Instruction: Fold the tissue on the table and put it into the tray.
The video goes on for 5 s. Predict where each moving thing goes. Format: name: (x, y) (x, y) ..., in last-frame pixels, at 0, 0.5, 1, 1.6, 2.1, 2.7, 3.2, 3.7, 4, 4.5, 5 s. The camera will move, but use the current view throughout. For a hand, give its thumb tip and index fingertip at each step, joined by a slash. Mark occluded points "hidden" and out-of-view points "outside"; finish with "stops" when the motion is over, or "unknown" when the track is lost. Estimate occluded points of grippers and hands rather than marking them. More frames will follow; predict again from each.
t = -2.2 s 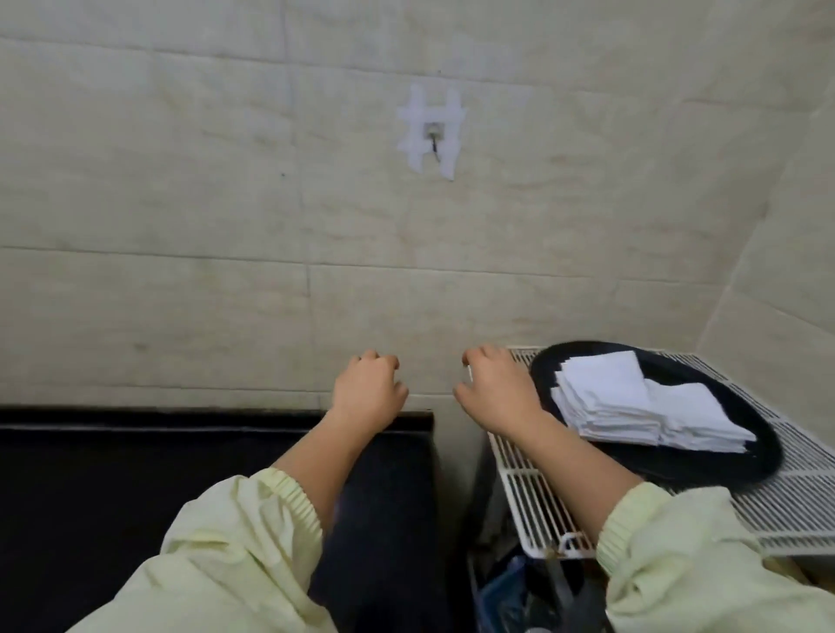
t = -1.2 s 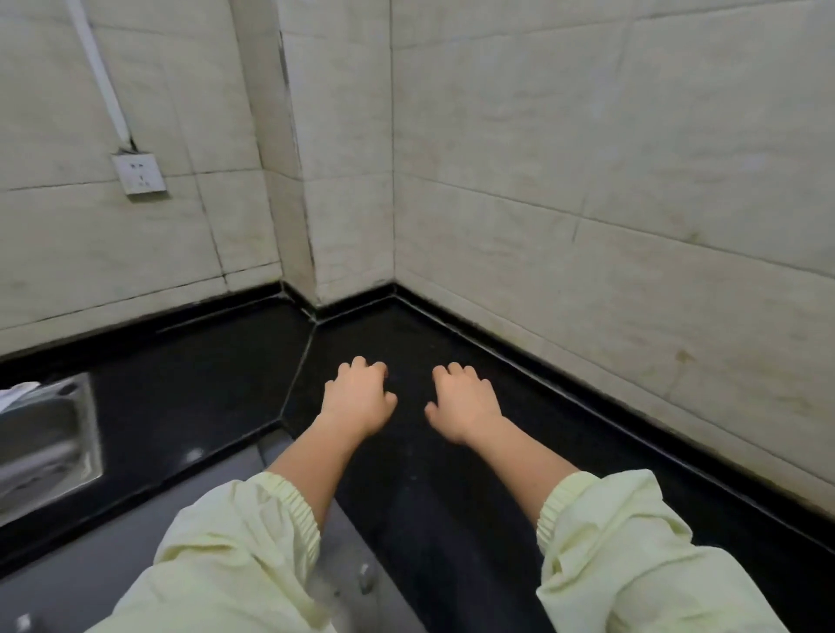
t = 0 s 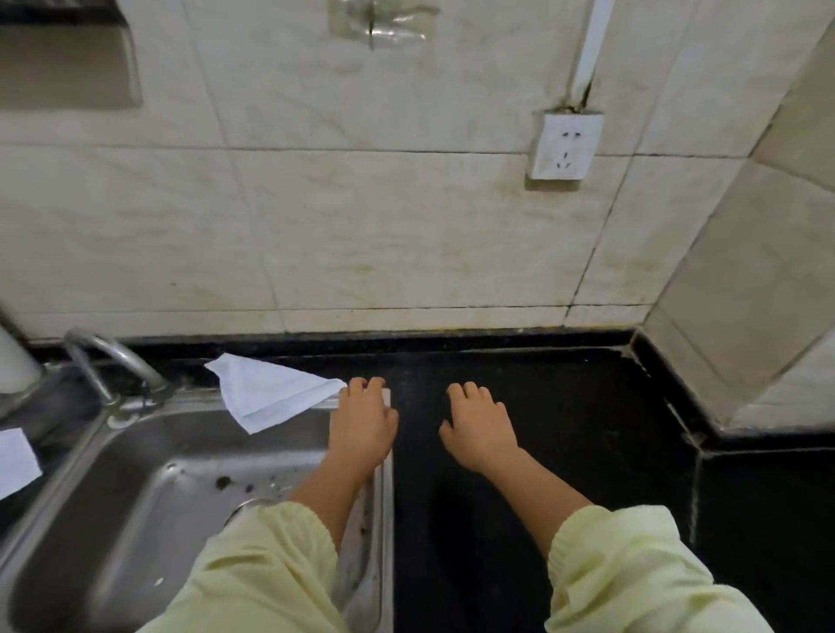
white tissue: (267, 389) (267, 389) (271, 375) (341, 356) (531, 428) outside (806, 616) (764, 612) (753, 601) (751, 602) (746, 605)
left hand: (389, 404)/(381, 381) (289, 393)/(284, 377) (272, 385)/(269, 384) (305, 325)/(308, 326) (491, 388)/(505, 383) (752, 432)/(753, 434) (706, 540)/(706, 555) (694, 529)/(690, 530) (685, 511)/(672, 510) (681, 536)/(652, 515) (679, 568)/(649, 528)
right hand: (442, 420)/(448, 387) (351, 388)/(356, 374) (327, 378)/(332, 367) (374, 339)/(378, 339) (587, 390)/(596, 393) outside outside outside outside outside outside

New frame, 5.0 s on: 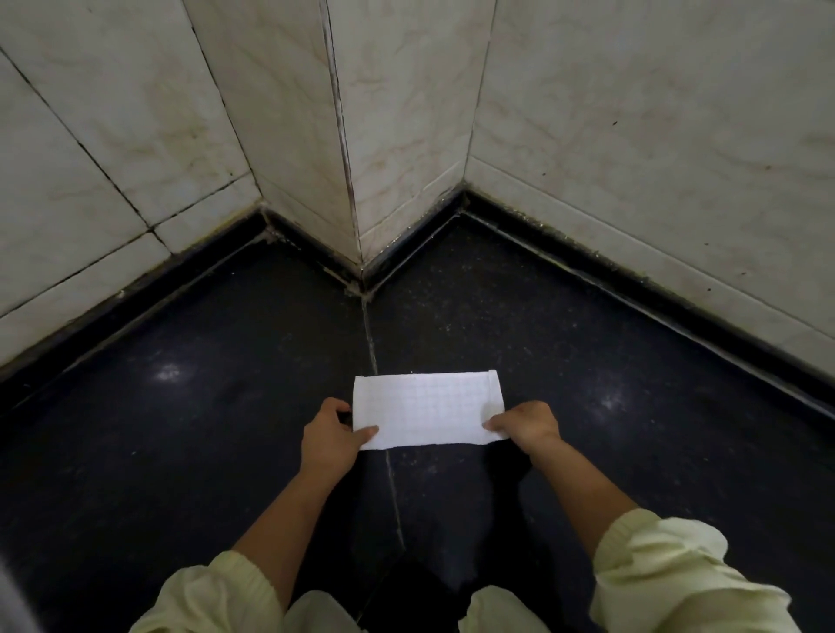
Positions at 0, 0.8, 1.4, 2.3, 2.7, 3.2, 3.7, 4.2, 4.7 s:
white tissue: (428, 410) (421, 411) (387, 402) (392, 413) (391, 413) (375, 400) (427, 398) (627, 467) outside
left hand: (376, 426)/(349, 407) (359, 420)/(352, 413) (358, 422)/(354, 416) (371, 426)/(350, 420) (363, 443)/(350, 423) (357, 405)/(367, 412) (406, 401)/(411, 392) (596, 451)/(600, 442) outside
right hand: (487, 424)/(500, 425) (476, 395)/(479, 396) (382, 414)/(382, 412) (438, 393)/(434, 397) (416, 408)/(419, 403) (387, 387)/(386, 381) (456, 396)/(454, 383) (665, 491)/(666, 462) outside

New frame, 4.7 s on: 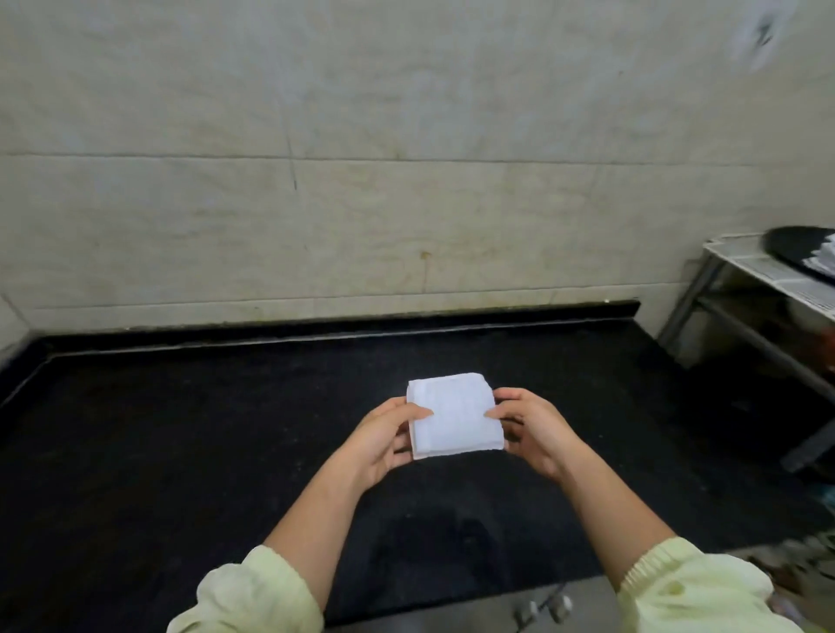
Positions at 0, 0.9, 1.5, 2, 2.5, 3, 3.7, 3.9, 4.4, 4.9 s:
white tissue: (454, 415) outside outside outside outside outside outside outside hidden hidden
left hand: (430, 415)/(429, 402) (795, 270)/(790, 266) outside outside outside outside (747, 257)/(725, 254) (674, 295)/(653, 294) (437, 456)/(415, 453) outside
right hand: (487, 417)/(482, 396) outside outside outside outside outside (791, 265)/(778, 262) (715, 302)/(704, 294) (489, 420)/(472, 397) outside

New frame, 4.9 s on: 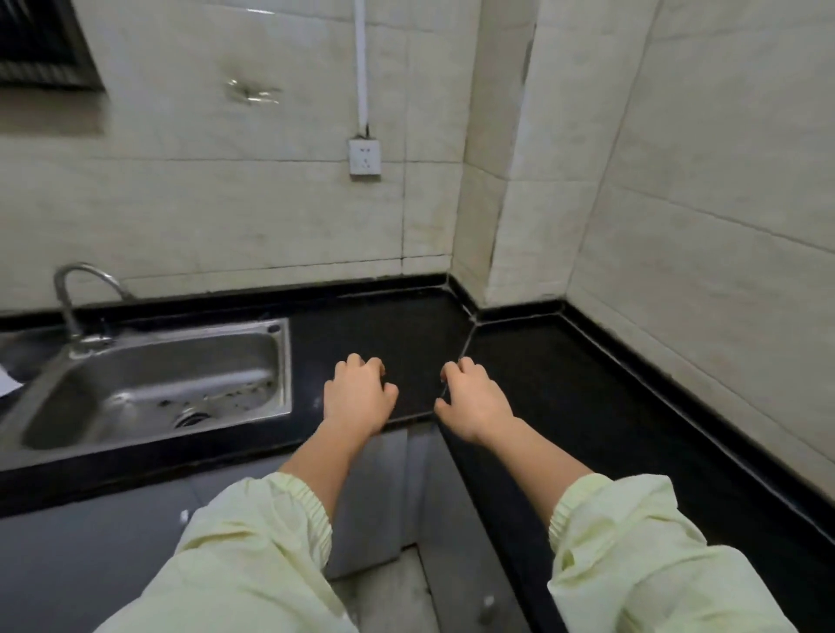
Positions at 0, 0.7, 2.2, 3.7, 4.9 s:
white tissue: (7, 381) (7, 381) outside (365, 280) (482, 327)
left hand: (390, 381)/(381, 369) (190, 321)/(177, 319) outside (351, 264)/(348, 272) (462, 319)/(454, 318)
right hand: (437, 396)/(443, 375) (236, 322)/(236, 307) outside (392, 283)/(391, 282) (519, 346)/(522, 346)

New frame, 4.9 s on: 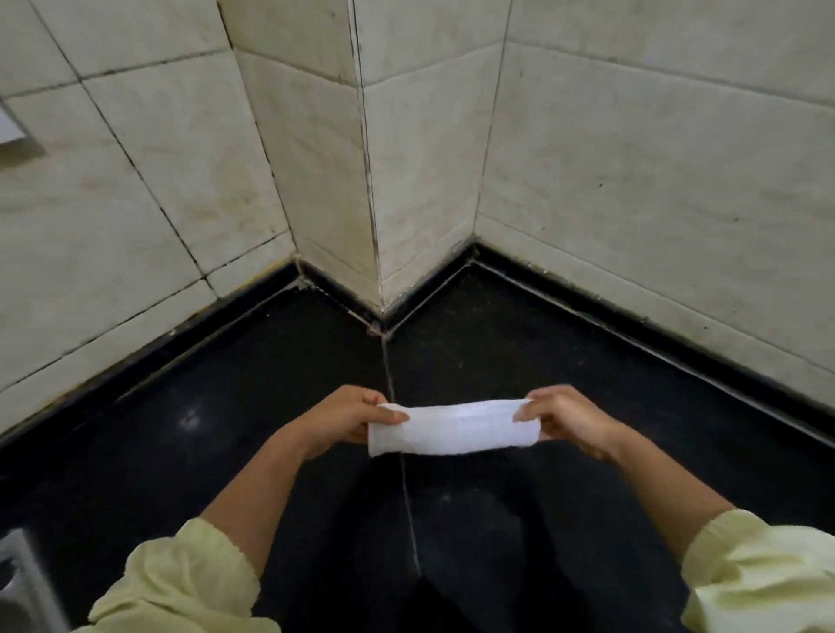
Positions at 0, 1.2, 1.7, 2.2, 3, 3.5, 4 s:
white tissue: (454, 428) (438, 445) (439, 445) (438, 447) (425, 446) (398, 442) (398, 450)
left hand: (405, 418)/(389, 421) (383, 418)/(368, 427) (399, 473)/(365, 451) (392, 480)/(365, 451) (376, 468)/(364, 460) (374, 467)/(365, 466) (357, 465)/(364, 464)
right hand: (516, 419)/(523, 421) (495, 409)/(507, 418) (493, 458)/(525, 449) (492, 464)/(514, 474) (471, 437)/(473, 426) (391, 446)/(388, 441) (411, 431)/(406, 428)

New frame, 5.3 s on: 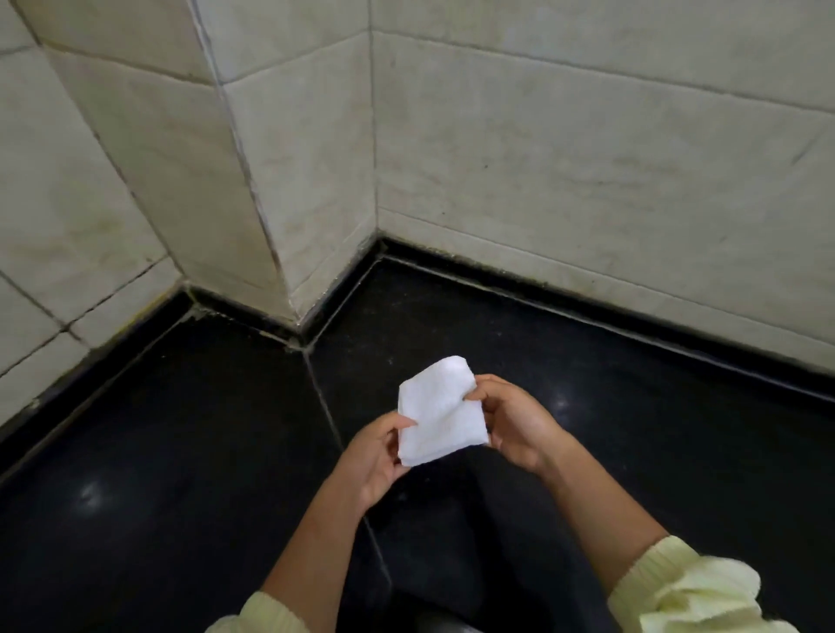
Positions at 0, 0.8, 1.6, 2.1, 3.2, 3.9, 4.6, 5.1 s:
white tissue: (440, 411) outside hidden hidden hidden hidden hidden hidden
left hand: (416, 424)/(425, 415) outside outside unknown
right hand: (465, 397)/(452, 387) outside unknown

